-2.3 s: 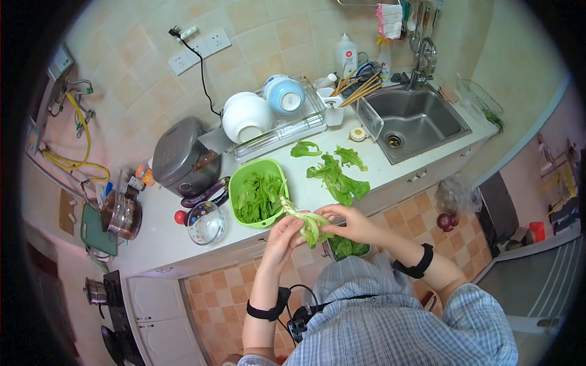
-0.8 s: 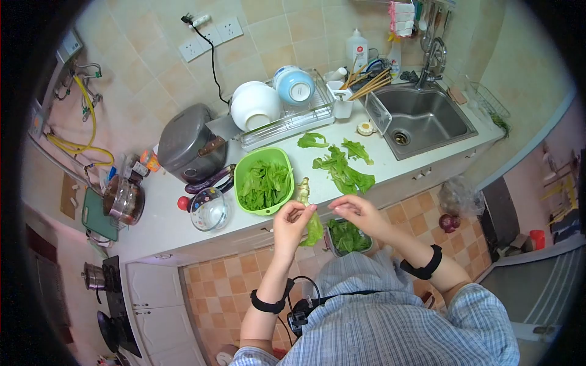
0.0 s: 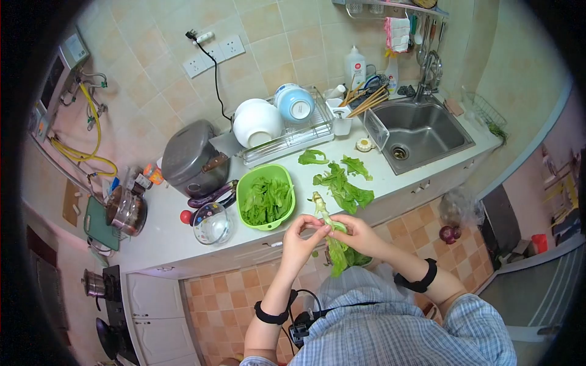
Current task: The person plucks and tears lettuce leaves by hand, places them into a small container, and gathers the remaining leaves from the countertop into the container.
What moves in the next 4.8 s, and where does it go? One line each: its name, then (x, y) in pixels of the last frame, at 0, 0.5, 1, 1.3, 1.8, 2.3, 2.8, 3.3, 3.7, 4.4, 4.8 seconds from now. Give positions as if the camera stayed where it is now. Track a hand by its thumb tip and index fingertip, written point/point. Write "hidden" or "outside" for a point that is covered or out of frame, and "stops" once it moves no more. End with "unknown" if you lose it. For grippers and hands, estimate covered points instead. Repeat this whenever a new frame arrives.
pale lettuce stalk: (320, 206) (313, 209) (313, 227) (318, 232) (318, 233) (317, 232) (316, 249) (320, 251) (320, 253) (321, 256) (321, 258)
light green lettuce leaf: (338, 254) (342, 252) (345, 254) (351, 253) (353, 258) (343, 259) (355, 259) (354, 260) (355, 263) (363, 258) (368, 255)
small curled lettuce heart: (338, 226) (337, 227) (334, 235) (335, 231) (334, 235) (334, 240) (334, 242) (340, 242) (341, 246) (344, 240) (343, 240)
left hand: (326, 229)/(320, 225) (324, 230)/(318, 228) (317, 241)/(315, 245) (316, 238)/(317, 247) (314, 240)/(311, 251) (322, 244)/(317, 227) (323, 251)/(323, 246) (329, 251)/(328, 246) (330, 254)/(329, 250) stops
right hand: (331, 234)/(325, 223) (330, 232)/(329, 219) (327, 241)/(326, 237) (331, 233)/(327, 242) (331, 240)/(330, 248) (333, 246)/(332, 241) (334, 249)/(330, 246) (334, 257)/(337, 248) (335, 258)/(336, 253) (337, 247)/(340, 255) (338, 249)/(338, 258)

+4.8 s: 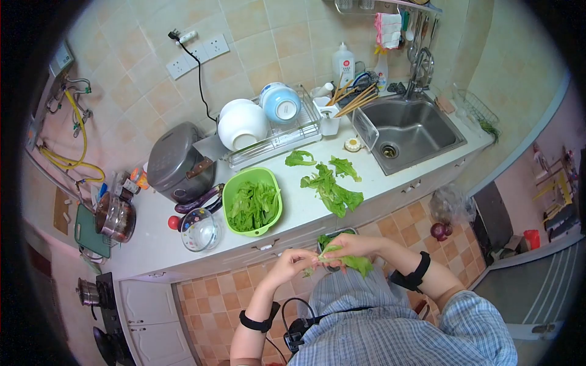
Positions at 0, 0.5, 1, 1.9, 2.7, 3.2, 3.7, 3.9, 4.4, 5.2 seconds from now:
pale lettuce stalk: (309, 268) (313, 263) (315, 265) (299, 244) (302, 253) (306, 248) (306, 251) (304, 252) (240, 219) (274, 267)
light green lettuce leaf: (357, 264) (358, 266) (353, 263) (333, 236) (330, 240) (333, 241) (325, 240) (326, 239) (251, 202) hidden
small curled lettuce heart: (331, 249) (334, 249) (337, 237) (340, 218) (343, 218) (345, 219) (343, 221) (345, 222) (350, 224) (263, 197)
left hand: (316, 261)/(321, 262) (318, 260)/(320, 266) (315, 258)/(320, 262) (306, 243)/(306, 242) (318, 254)/(319, 250) (319, 244)/(323, 243) (323, 252)/(320, 249) (321, 253)/(318, 251) (252, 216)/(243, 211) (282, 269)/(282, 265)
right hand: (326, 258)/(326, 267) (327, 256)/(328, 267) (324, 250)/(326, 263) (339, 220)/(330, 217) (335, 230)/(329, 215) (335, 228)/(330, 219) (335, 225)/(329, 224) (336, 224)/(330, 224) (344, 226)/(337, 227) (266, 199)/(268, 199)

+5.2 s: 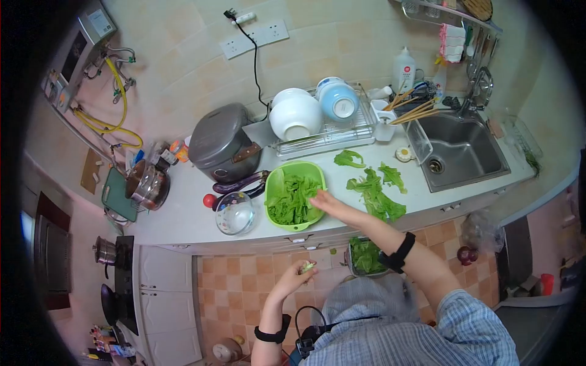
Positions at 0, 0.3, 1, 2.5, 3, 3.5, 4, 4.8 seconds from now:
pale lettuce stalk: (308, 267) (310, 267) (386, 246) hidden hidden hidden hidden hidden
large lettuce leaf with white rib: hidden hidden hidden (379, 185) (372, 188) (379, 185) (355, 217) (370, 235)
left hand: (316, 270)/(316, 266) (320, 275)/(317, 267) (348, 266)/(347, 251) (326, 265)/(328, 260) (325, 263)/(327, 257) (333, 253)/(335, 248) (352, 219)/(356, 218) (363, 236)/(363, 233)
right hand: (314, 199)/(315, 198) (317, 256)/(310, 246) (391, 250)/(391, 243) (391, 188)/(389, 181) (380, 204)/(381, 193) (389, 186)/(378, 184) (371, 221)/(357, 226) (377, 235)/(374, 230)

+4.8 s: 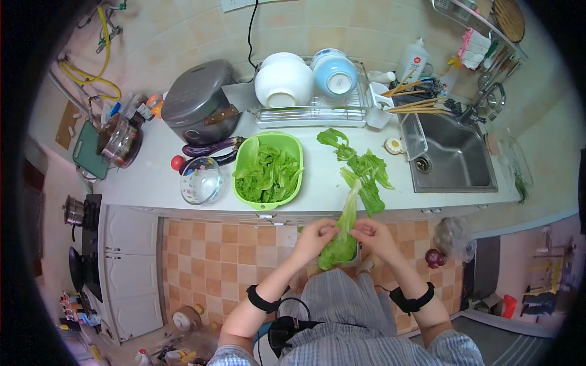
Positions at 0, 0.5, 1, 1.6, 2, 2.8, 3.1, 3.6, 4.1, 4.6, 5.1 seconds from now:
large lettuce leaf with white rib: (344, 231) (338, 225) (348, 238) (325, 237) (323, 257) (305, 269) (301, 270) (271, 225) (261, 179) stops
left hand: (336, 231)/(337, 227) (322, 223)/(326, 219) (314, 228)/(323, 229) (319, 244)/(325, 236) (317, 254)/(321, 248) (329, 258)/(327, 260) (327, 259)/(328, 267) (286, 214)/(286, 207) (267, 189)/(246, 170) (271, 230)/(273, 224) (304, 238)/(310, 236)
right hand: (352, 232)/(350, 226) (352, 229)/(348, 218) (349, 224)/(350, 221) (364, 219)/(380, 187) (344, 247)/(340, 240) (337, 258)/(336, 252) (337, 257)/(334, 255) (353, 253)/(353, 249) (364, 241)/(364, 232) (373, 202)/(377, 194) (363, 215)/(361, 212)

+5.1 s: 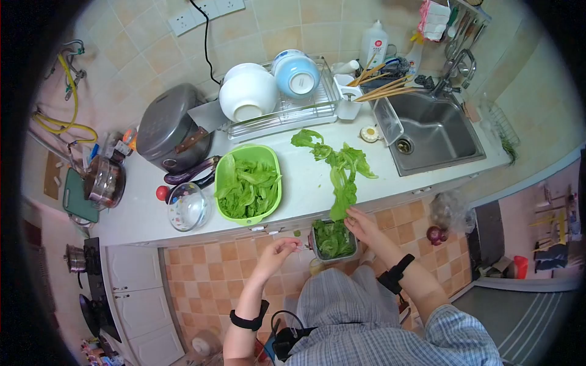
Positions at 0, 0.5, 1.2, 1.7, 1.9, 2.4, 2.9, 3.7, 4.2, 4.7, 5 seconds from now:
long green lettuce leaf: (343, 196) (324, 201) (330, 241) (334, 239) (334, 239) (334, 239) hidden hidden hidden hidden hidden
ruffled green lettuce leaf: hidden (349, 183) (349, 183) (349, 183) (349, 183) (353, 177) (348, 210) (333, 237) (335, 220) (339, 232) (335, 239)
left hand: (293, 245)/(299, 242) (310, 223)/(310, 213) (330, 251)/(334, 244) (279, 244)/(279, 234) (276, 254)/(279, 247) (310, 240)/(314, 237) (347, 201)/(349, 195) (334, 220)/(324, 225) (315, 219)/(318, 224) (324, 245)/(317, 245) (308, 250)/(306, 245)
right hand: (350, 210)/(348, 207) (341, 214)/(337, 204) (343, 237)/(341, 221) (357, 232)/(358, 222) (360, 205)/(364, 197) (364, 193)/(361, 186) (367, 220)/(358, 211) (333, 243)/(335, 228) (350, 229)/(340, 224) (355, 240)/(353, 232) (371, 204)/(371, 197)

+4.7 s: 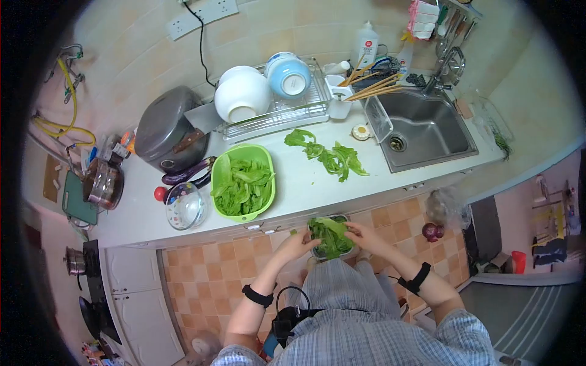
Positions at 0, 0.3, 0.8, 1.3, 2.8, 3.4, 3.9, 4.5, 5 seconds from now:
small green lettuce leaf: (352, 159) (352, 159) (352, 156) (341, 193) (330, 178) (309, 202) (310, 194) (301, 197) (327, 204)
left hand: (317, 240)/(310, 240) (302, 245)/(300, 241) (310, 233)/(307, 224) (350, 194)/(340, 178) (328, 192)/(316, 172) (306, 215)/(302, 187) (278, 204)/(282, 193) (282, 208)/(285, 202) (314, 243)/(323, 231)
right hand: (347, 235)/(345, 227) (363, 200)/(363, 193) (368, 167)/(368, 165) (358, 211)/(353, 213) (348, 194)/(346, 186) (337, 197)/(335, 190) (347, 183)/(343, 175) (342, 207)/(336, 202) (335, 209)/(326, 200)

